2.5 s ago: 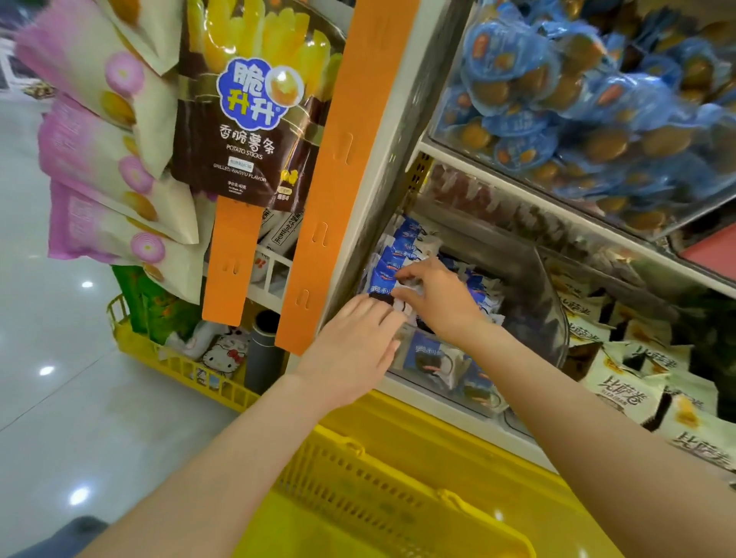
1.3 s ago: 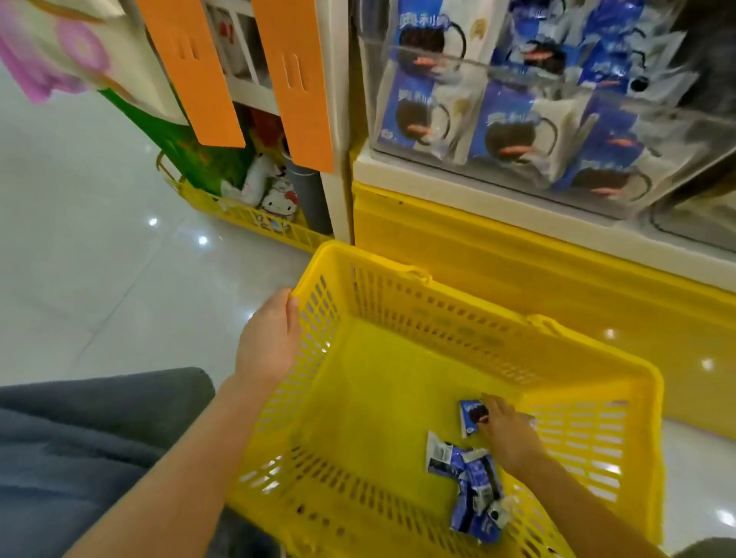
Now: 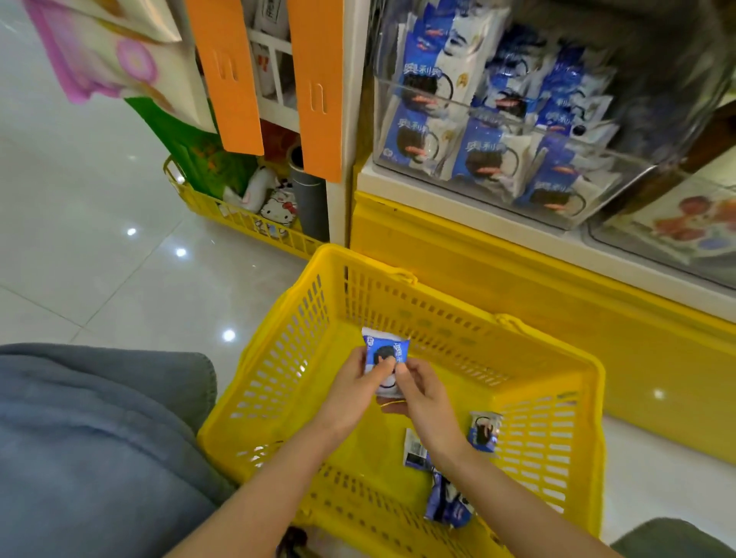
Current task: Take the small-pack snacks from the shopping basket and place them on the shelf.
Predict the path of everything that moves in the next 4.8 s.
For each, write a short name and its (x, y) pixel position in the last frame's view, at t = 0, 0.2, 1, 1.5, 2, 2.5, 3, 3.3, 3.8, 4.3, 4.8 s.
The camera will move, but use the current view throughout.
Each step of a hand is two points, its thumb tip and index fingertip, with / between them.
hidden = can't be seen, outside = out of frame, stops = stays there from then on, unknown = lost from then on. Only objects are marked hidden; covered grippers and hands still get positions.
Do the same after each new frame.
blue and white Oreo snack pack: (385, 361) (380, 365) (384, 382) (400, 388) (356, 294) (343, 159) (307, 135) (329, 124) (407, 129) (546, 173) (590, 77)
blue and white Oreo snack pack: (450, 464) (450, 464) (457, 466) (426, 346) (440, 287) (495, 93) (434, 58) (419, 87) stops
left hand: (389, 357)/(391, 352) (388, 366)/(383, 357) (386, 386)/(380, 380) (401, 338)/(419, 350) (426, 248)/(417, 225) (396, 155)/(377, 127) (341, 139)/(323, 138) (369, 134)/(349, 122) (424, 139)/(420, 122) (472, 151)/(471, 124) (547, 84)/(529, 65)
right hand: (395, 363)/(387, 362) (419, 378)/(407, 378) (462, 441)/(470, 452) (449, 345)/(450, 344) (445, 302)/(437, 281) (501, 91)/(489, 103) (436, 40)/(438, 21) (422, 74)/(418, 82) (427, 115)/(422, 95) (504, 199)/(503, 170) (531, 125)/(542, 95)

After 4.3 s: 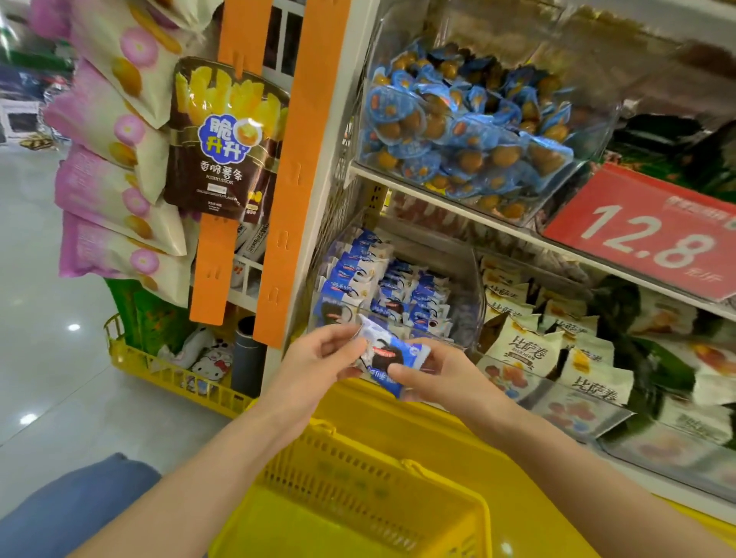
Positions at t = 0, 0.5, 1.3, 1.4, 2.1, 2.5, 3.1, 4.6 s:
blue and white Oreo snack pack: (389, 357) (402, 328) (424, 277) (424, 269) (411, 254) stops
left hand: (365, 340)/(365, 325) (396, 314)/(389, 302) (368, 283)/(376, 266) (363, 288)/(369, 276) (361, 290)/(359, 300) (361, 291)/(359, 301) (360, 335)/(365, 306) (208, 462)/(199, 462)
right hand: (382, 365)/(383, 349) (392, 329)/(396, 316) (423, 278)/(434, 266) (422, 265)/(436, 251) (409, 254)/(419, 245) (407, 252)/(419, 251) (404, 356)/(410, 319) outside

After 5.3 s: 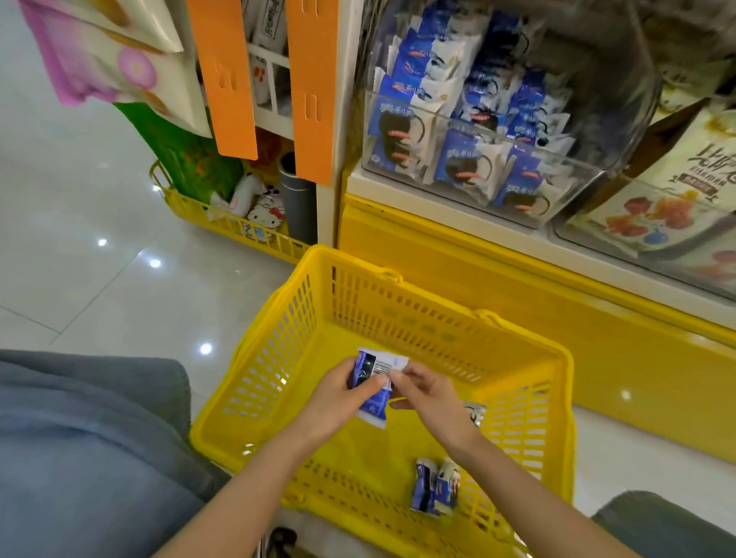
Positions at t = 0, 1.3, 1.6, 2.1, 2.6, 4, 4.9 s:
blue and white Oreo snack pack: (375, 385) (347, 403) (353, 381) (388, 319) (416, 207) (384, 87) (414, 101)
blue and white Oreo snack pack: (424, 486) (413, 394) (376, 382) (436, 337) (496, 231) (515, 45) (510, 17)
left hand: (381, 375)/(384, 365) (362, 389)/(350, 385) (375, 351)/(393, 363) (419, 307)/(420, 281) (465, 200)/(465, 177) (393, 49)/(395, 43) (421, 99)/(408, 75)
right hand: (389, 372)/(385, 379) (418, 380)/(424, 392) (395, 383)/(396, 382) (444, 337)/(431, 334) (496, 250)/(469, 249) (513, 48)/(524, 55) (473, 20)/(472, 20)

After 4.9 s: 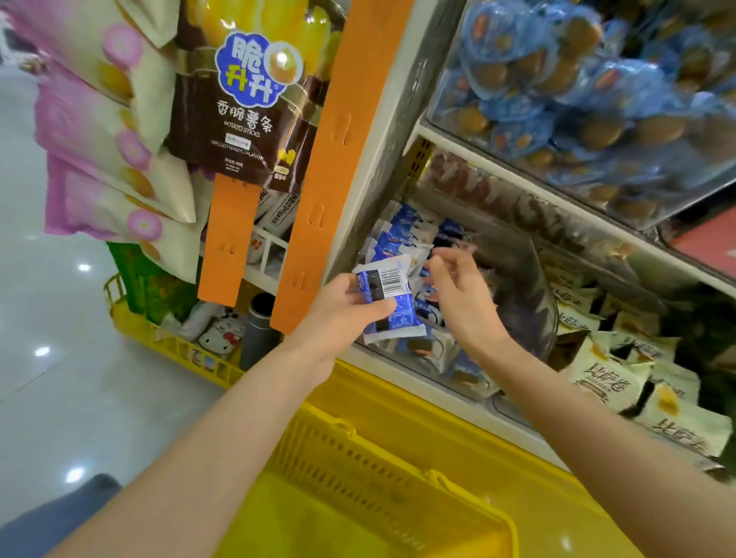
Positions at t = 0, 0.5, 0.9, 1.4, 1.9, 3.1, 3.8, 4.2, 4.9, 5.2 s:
blue and white Oreo snack pack: (388, 299) (432, 326) (427, 346) (451, 325) (494, 268) (452, 258) stops
blue and white Oreo snack pack: outside outside outside outside outside outside outside outside outside (345, 548)
left hand: (395, 303)/(385, 281) (396, 297)/(421, 321) (425, 314)/(421, 308) (447, 345)/(450, 305) (422, 292)/(424, 261) (411, 313)/(411, 286) (291, 440)/(293, 418) (227, 448)/(226, 436) (226, 441)/(220, 440) (259, 477)/(265, 460)
right hand: (434, 254)/(432, 247) (419, 342)/(421, 309) (440, 331)/(433, 300) (454, 346)/(473, 301) (495, 262)/(501, 249) (462, 307)/(459, 294) (402, 520)/(399, 489) outside/(408, 539) outside (335, 535)/(349, 543)

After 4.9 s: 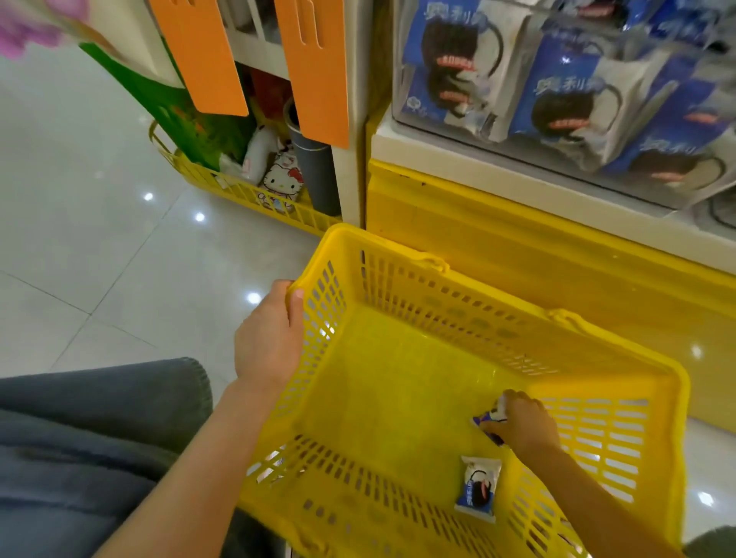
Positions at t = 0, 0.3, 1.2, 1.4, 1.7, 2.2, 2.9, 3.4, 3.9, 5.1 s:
blue and white Oreo snack pack: (495, 420) (443, 387) (411, 384) (413, 400) (413, 400) (393, 399) (424, 406) (517, 254) outside outside
blue and white Oreo snack pack: (478, 488) (478, 488) (478, 488) (478, 488) (479, 488) (461, 466) (490, 429) (626, 348) outside outside
left hand: (295, 287)/(293, 285) (335, 321)/(341, 304) (413, 374)/(414, 356) (412, 394)/(411, 373) (411, 400)/(408, 380) (396, 390)/(387, 376) (442, 386)/(426, 368) (533, 258)/(509, 172) outside outside
right hand: (479, 418)/(500, 406) (433, 370)/(450, 377) (427, 417)/(432, 383) (485, 442)/(509, 420) (477, 483)/(488, 445) (459, 453)/(471, 449) (518, 393)/(491, 401) (697, 307)/(571, 310) outside/(667, 14) outside

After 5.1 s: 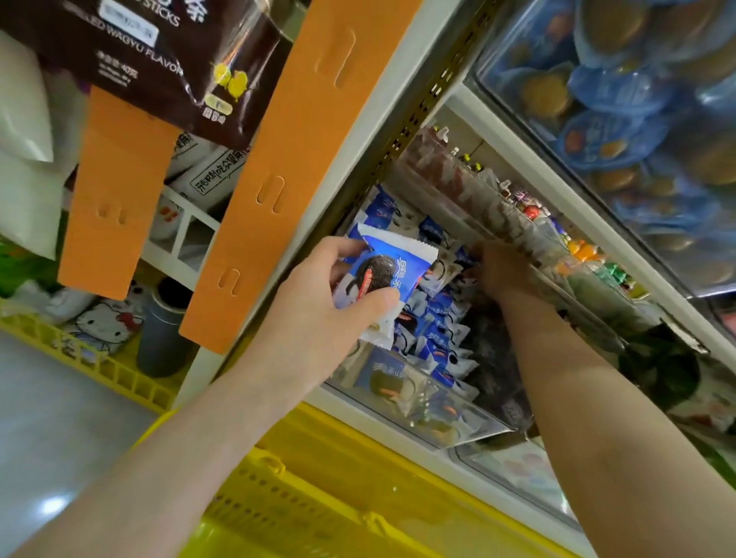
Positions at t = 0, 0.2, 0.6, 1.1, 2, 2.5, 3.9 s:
blue and white Oreo snack pack: (385, 282) (384, 291) (418, 342) (453, 431) (492, 314) (473, 284) (465, 280)
blue and white Oreo snack pack: (469, 258) (467, 264) (475, 279) (475, 279) hidden hidden hidden
left hand: (401, 291)/(384, 255) (401, 299)/(387, 262) (429, 339)/(413, 276) (469, 405)/(456, 398) (426, 314)/(429, 282) (381, 321)/(364, 322) (389, 331)/(373, 317)
right hand: (473, 266)/(471, 257) (484, 264)/(481, 249) (462, 292)/(437, 310) (473, 364)/(471, 358) (501, 317)/(518, 292) (475, 287)/(488, 272) (444, 281)/(448, 261)

